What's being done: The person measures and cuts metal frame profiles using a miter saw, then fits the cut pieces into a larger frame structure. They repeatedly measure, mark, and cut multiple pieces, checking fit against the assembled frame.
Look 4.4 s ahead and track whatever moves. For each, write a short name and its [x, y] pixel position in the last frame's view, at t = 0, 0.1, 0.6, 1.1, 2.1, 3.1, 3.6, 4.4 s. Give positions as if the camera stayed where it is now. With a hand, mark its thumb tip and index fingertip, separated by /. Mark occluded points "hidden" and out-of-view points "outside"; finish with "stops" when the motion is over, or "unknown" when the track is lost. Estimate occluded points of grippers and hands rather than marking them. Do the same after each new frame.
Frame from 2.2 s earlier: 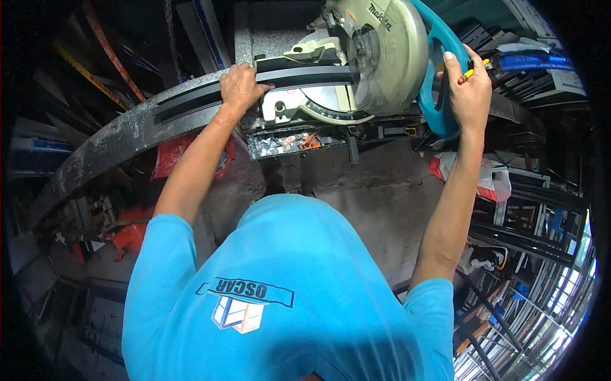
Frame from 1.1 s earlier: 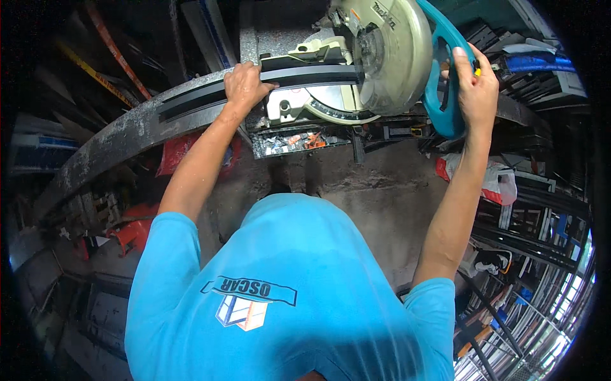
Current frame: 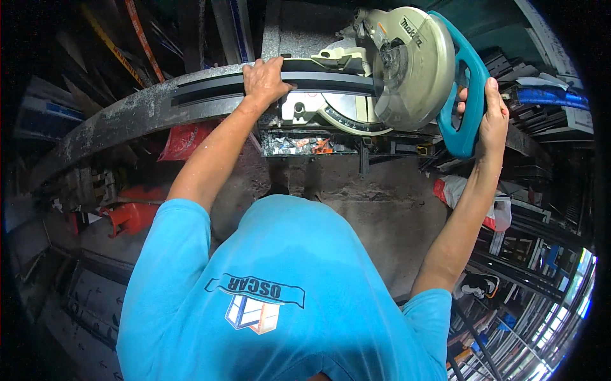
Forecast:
miter saw head with teal handle: [430, 74] [429, 75] [429, 76] [425, 80] [413, 88] [411, 87] [408, 89] [442, 31]
dark gray metal profile: [277, 81] [277, 82] [279, 81] [280, 80] [280, 79] [280, 75] [280, 74] [251, 98]
yellow pencil: hidden hidden hidden hidden [460, 136] [455, 140] [449, 140] [496, 136]
left hand: [295, 87]/[282, 67] [293, 86]/[281, 67] [294, 86]/[281, 67] [291, 88]/[280, 65] [289, 85]/[279, 64] [289, 86]/[277, 65] [289, 85]/[278, 64] [248, 103]/[247, 88]
right hand: [492, 80]/[470, 87] [489, 82]/[467, 87] [491, 86]/[468, 92] [484, 94]/[461, 97] [460, 115]/[444, 106] [457, 118]/[440, 113] [452, 120]/[435, 115] [495, 115]/[491, 112]

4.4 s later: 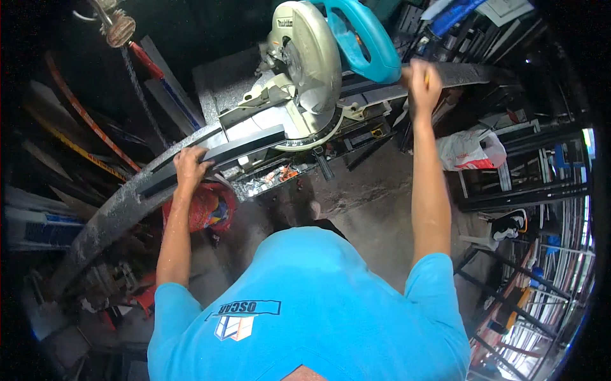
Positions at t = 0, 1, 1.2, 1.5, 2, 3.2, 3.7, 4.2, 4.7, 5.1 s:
yellow and black tape measure: hidden [346, 164] [340, 168] [325, 167] [336, 123] [313, 143] [353, 188] [369, 223] [371, 209] [373, 195]
yellow pencil: [427, 81] [362, 154] [348, 155] [326, 142] [341, 100] hidden [361, 169] [381, 213] [383, 195] [387, 183]
left hand: [211, 163]/[206, 151] [341, 173]/[335, 174] [331, 170]/[329, 174] [268, 162]/[269, 165] [134, 178]/[135, 181] [135, 171]/[132, 166] [317, 169]/[320, 160] [320, 186]/[324, 179] [303, 179]/[304, 173] [262, 147]/[260, 137]
right hand: [414, 63]/[411, 63] [352, 160]/[352, 154] [339, 171]/[342, 160] [330, 178]/[319, 151] [340, 132]/[331, 111] [310, 159]/[299, 136] [339, 200]/[345, 174] [354, 228]/[368, 210] [359, 216]/[371, 195] [364, 204]/[374, 180]

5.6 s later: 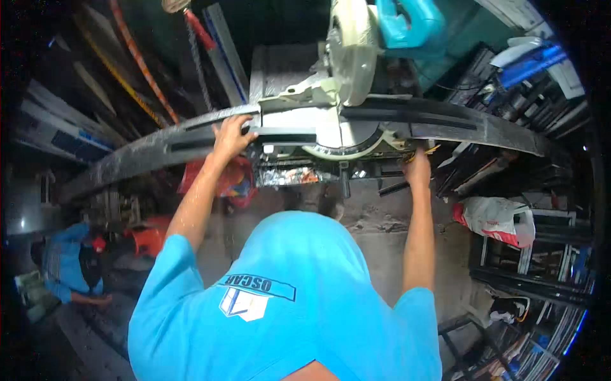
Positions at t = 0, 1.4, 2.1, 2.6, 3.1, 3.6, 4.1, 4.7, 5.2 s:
dark gray metal profile: [243, 136] [266, 180] stops
dark gray metal profile: [412, 116] [412, 116] [412, 116] [412, 117] [326, 126] [268, 126] [255, 126] stops
yellow and black tape measure: [411, 156] [411, 161] [413, 155] [414, 163] [414, 163] [418, 162] [336, 151] [378, 123] [365, 120]
yellow pencil: [431, 150] [433, 156] [437, 147] [426, 99] [342, 128] [435, 164] [352, 132] hidden hidden
left hand: [254, 135]/[249, 117] [272, 182]/[277, 169] [279, 186]/[282, 171] [289, 172]/[287, 159] [274, 133]/[274, 122] [202, 136]/[201, 122] [325, 155]/[329, 157] [162, 139]/[164, 141] [168, 138]/[170, 137]
right hand: [400, 162]/[414, 152] [400, 162]/[421, 149] [406, 151]/[422, 138] [406, 115]/[407, 100] [332, 134]/[336, 121] [408, 167]/[423, 156] [332, 165]/[339, 143] [378, 134]/[378, 111] [369, 131]/[368, 109]

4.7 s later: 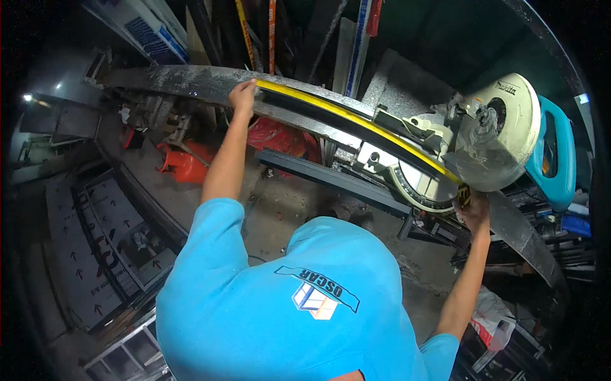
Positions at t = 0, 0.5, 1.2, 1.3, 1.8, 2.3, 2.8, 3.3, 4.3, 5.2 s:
yellow and black tape measure: [463, 196] [454, 185] [427, 183] [423, 181] [460, 192] [448, 180] [447, 181] [484, 217] [434, 199] [433, 199]
yellow pencil: hidden hidden [443, 172] [441, 169] hidden hidden hidden [504, 208] [462, 207] [445, 188]
left hand: [257, 81]/[257, 83] [263, 83]/[264, 83] [340, 115]/[341, 109] [344, 118]/[343, 111] [263, 81]/[263, 85] [265, 83]/[263, 86] [335, 101]/[332, 92] [366, 122]/[360, 118] stops
right hand: [455, 202]/[466, 183] [449, 193]/[458, 175] [422, 191]/[430, 170] [419, 190]/[426, 168] [453, 199]/[463, 178] [441, 186]/[452, 175] [438, 187]/[451, 173] [474, 218]/[489, 206] [447, 204]/[440, 207] [441, 182]/[440, 175]

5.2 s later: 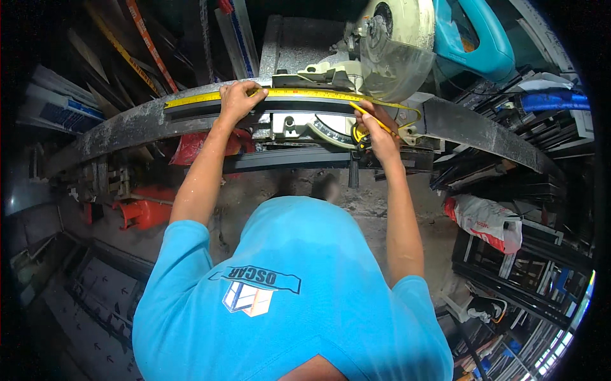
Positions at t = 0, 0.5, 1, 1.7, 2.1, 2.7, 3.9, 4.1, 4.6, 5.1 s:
yellow and black tape measure: [361, 134] [361, 134] [361, 134] [361, 134] [361, 134] [361, 134] [381, 227] [370, 239] [388, 215] [434, 174]
yellow pencil: [372, 118] [368, 106] [371, 107] [373, 106] [374, 105] [397, 140] [400, 225] [382, 234] [398, 216] [442, 166]
left hand: [267, 92]/[258, 90] [267, 93]/[260, 92] [266, 94]/[259, 91] [266, 93]/[258, 91] [268, 93]/[259, 90] [267, 94]/[260, 92] [196, 70]/[192, 67] [207, 74]/[204, 69] [295, 134]/[300, 127] [310, 132]/[320, 112]
right hand: [365, 115]/[361, 108] [354, 101]/[352, 99] [352, 102]/[355, 102] [354, 100]/[354, 102] [354, 100]/[357, 102] [383, 126]/[400, 129] [388, 216]/[378, 208] [367, 231]/[361, 226] [382, 214]/[385, 204] [427, 169]/[442, 162]

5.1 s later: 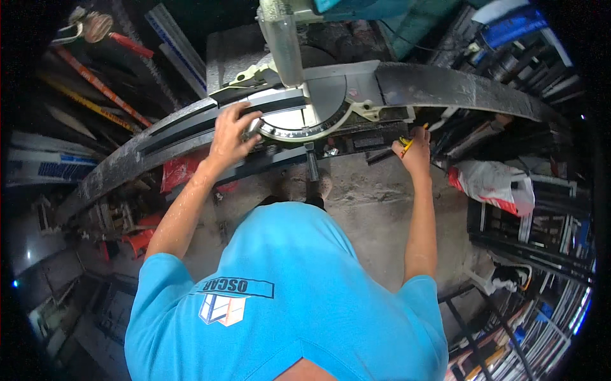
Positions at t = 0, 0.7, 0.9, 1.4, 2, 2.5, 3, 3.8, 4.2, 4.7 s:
miter saw head with teal handle: [291, 24] [291, 24] [291, 24] [285, 17] [293, 58] [293, 59] [292, 61] [291, 55] [296, 63] [298, 64]
dark gray metal profile: [221, 115] [224, 111] [227, 108] [228, 110] [227, 110] [227, 110] [227, 110] [232, 107] stops
yellow and black tape measure: [405, 147] [396, 136] stops
yellow pencil: [416, 136] [431, 130] [492, 87] hidden [390, 51] [388, 51] [392, 59] [420, 41] [417, 63] [417, 66]
left hand: [258, 136]/[260, 115] [248, 106]/[247, 94] [254, 103]/[252, 90] [264, 102]/[255, 90] stops
right hand: [400, 143]/[416, 132] [419, 118]/[431, 110] [486, 62]/[469, 50] outside [349, 41]/[362, 41] [345, 40]/[361, 41] [361, 33]/[367, 41] [377, 12]/[361, 49] [380, 29]/[361, 63] [380, 31]/[360, 64]

